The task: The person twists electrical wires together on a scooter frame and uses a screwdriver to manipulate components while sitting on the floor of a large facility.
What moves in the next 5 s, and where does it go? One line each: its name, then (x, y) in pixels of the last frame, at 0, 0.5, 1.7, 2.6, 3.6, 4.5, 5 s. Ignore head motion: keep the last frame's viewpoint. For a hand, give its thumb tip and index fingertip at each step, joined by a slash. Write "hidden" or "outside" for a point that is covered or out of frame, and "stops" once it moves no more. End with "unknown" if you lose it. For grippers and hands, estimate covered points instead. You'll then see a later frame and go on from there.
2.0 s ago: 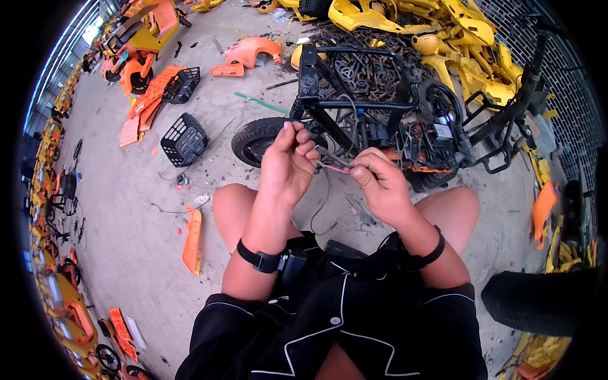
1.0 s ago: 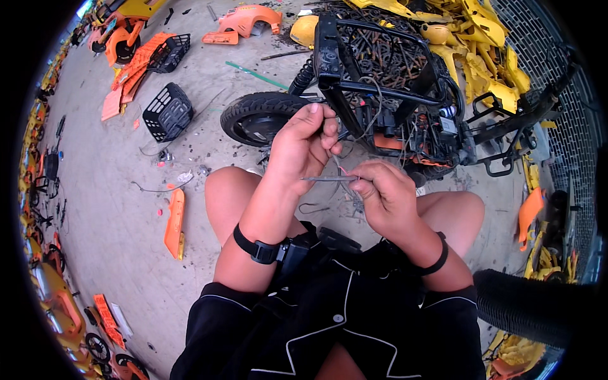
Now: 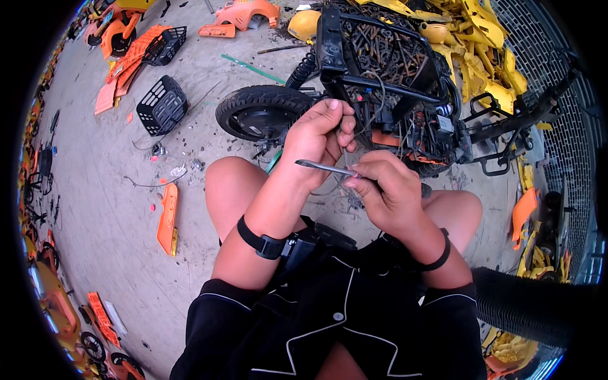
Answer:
flathead screwdriver with black handle: (357, 175) (361, 173) (356, 161) (351, 183) (388, 252) (424, 314) (466, 230)
thin grey cable with pink inner wire: (346, 160) (350, 160) (341, 151) (342, 159) (334, 167) (308, 194) (320, 160)
left hand: (336, 100)/(350, 110) (336, 101)/(350, 112) (334, 108)/(346, 116) (320, 101)/(328, 108) (237, 48)/(240, 42) (153, 51)/(151, 50) (177, 57)/(188, 52)
right hand: (348, 182)/(357, 173) (351, 176)/(362, 164) (348, 165)/(346, 154) (342, 185)/(352, 182) (379, 250)/(391, 248) (415, 306)/(422, 302) (446, 239)/(448, 223)

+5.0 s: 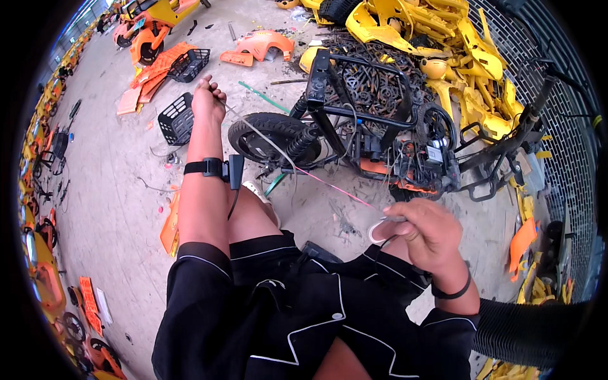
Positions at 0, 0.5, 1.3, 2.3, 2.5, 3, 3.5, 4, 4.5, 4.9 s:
flathead screwdriver with black handle: (409, 219) (374, 127) (396, 134) (409, 128) (408, 126) (393, 134) (349, 146) (338, 143) (340, 139) (343, 143)
thin grey cable with pink inner wire: (300, 170) (324, 175) (352, 166) (348, 162) (348, 158) (347, 165) (342, 164) (321, 155) (322, 150) (328, 154)
left hand: (201, 80)/(210, 77) (273, 118)/(260, 117) (345, 178)/(345, 188) (338, 174)/(336, 184) (337, 173)/(335, 183) (335, 169)/(314, 142) (334, 145)/(341, 133) (315, 123)/(314, 129) (312, 122)/(321, 116) (316, 123)/(320, 123)
right hand: (390, 226)/(390, 212) (362, 133)/(358, 134) (382, 133)/(389, 139) (395, 129)/(390, 116) (401, 123)/(399, 113) (394, 125)/(387, 112) (349, 141)/(357, 137) (373, 169)/(376, 154) (378, 171)/(373, 158) (359, 164)/(359, 143)

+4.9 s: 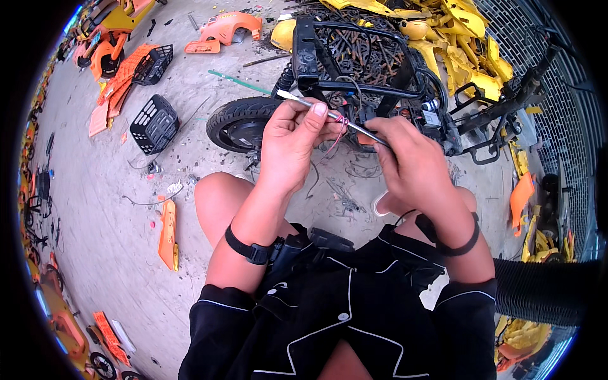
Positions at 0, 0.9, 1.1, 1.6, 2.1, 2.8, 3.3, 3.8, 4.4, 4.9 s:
flathead screwdriver with black handle: (353, 126) (342, 124) (342, 122) (342, 114) (367, 89) (392, 90) (389, 104) (377, 116) (377, 113) (371, 121)
thin grey cable with pink inner wire: (336, 142) (332, 151) (333, 146) (335, 116) (349, 129) (351, 131) (338, 126) (335, 131) (330, 132) (327, 131)
left hand: (317, 106)/(320, 104) (336, 125)/(338, 108) (330, 116)/(332, 113) (334, 114)/(332, 100) (358, 153)/(333, 145) (330, 142)/(333, 131) (324, 129)/(322, 112) (327, 141)/(326, 114) (323, 144)/(323, 117) (319, 138)/(316, 115)
right hand: (376, 149)/(374, 125) (346, 128)/(347, 124) (341, 132)/(340, 118) (343, 124)/(347, 114) (360, 96)/(368, 84) (390, 96)/(391, 91) (389, 102)/(377, 97) (370, 123)/(364, 107) (372, 107)/(362, 102) (353, 127)/(352, 109)

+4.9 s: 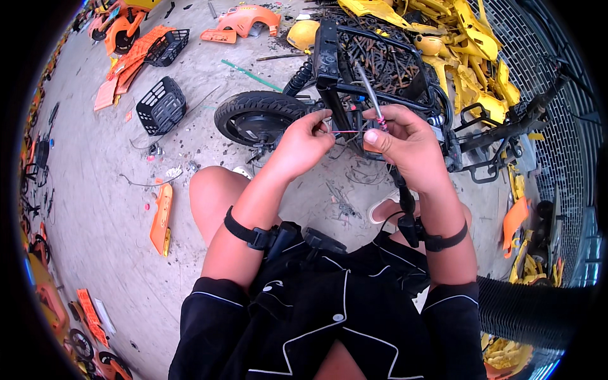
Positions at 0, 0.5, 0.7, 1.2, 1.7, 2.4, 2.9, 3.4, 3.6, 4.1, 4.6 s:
flathead screwdriver with black handle: (384, 127) (387, 129) (385, 128) (373, 124) (376, 136) (369, 133) (365, 139) (360, 131) (359, 139) (372, 135) (389, 142)
thin grey cable with pink inner wire: (339, 132) (338, 127) (338, 125) (339, 134) (343, 140) (341, 138) (342, 138) (347, 136) (349, 141) (357, 140) (367, 142)
left hand: (329, 138)/(328, 115) (328, 136)/(326, 111) (328, 133)/(326, 110) (330, 142)/(336, 119) (329, 145)/(334, 129) (329, 145)/(332, 124) (335, 142)/(337, 127) (346, 141)/(344, 126) (347, 142)/(345, 128) (355, 145)/(354, 133) (361, 146)/(360, 133)
right hand: (366, 130)/(367, 113) (377, 122)/(380, 110) (378, 121)/(374, 116) (375, 121)/(370, 120) (368, 150)/(372, 129) (371, 139)/(368, 129) (360, 145)/(365, 132) (363, 137)/(361, 129) (363, 145)/(360, 135) (369, 142)/(367, 133) (377, 145)/(379, 134)

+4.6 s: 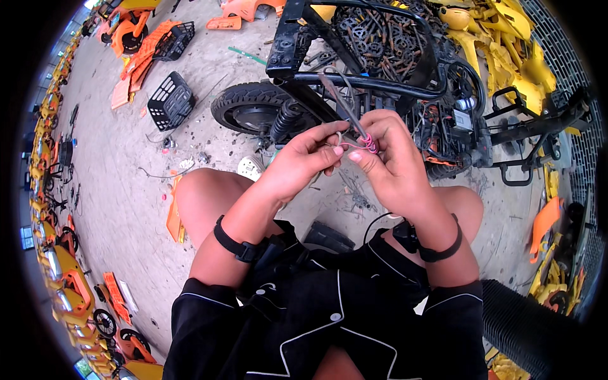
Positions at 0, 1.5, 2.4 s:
flathead screwdriver with black handle: (371, 146) (355, 153) (356, 136)
right hand: (354, 152)/(357, 136) (355, 145)/(356, 146) (364, 144)/(351, 123)

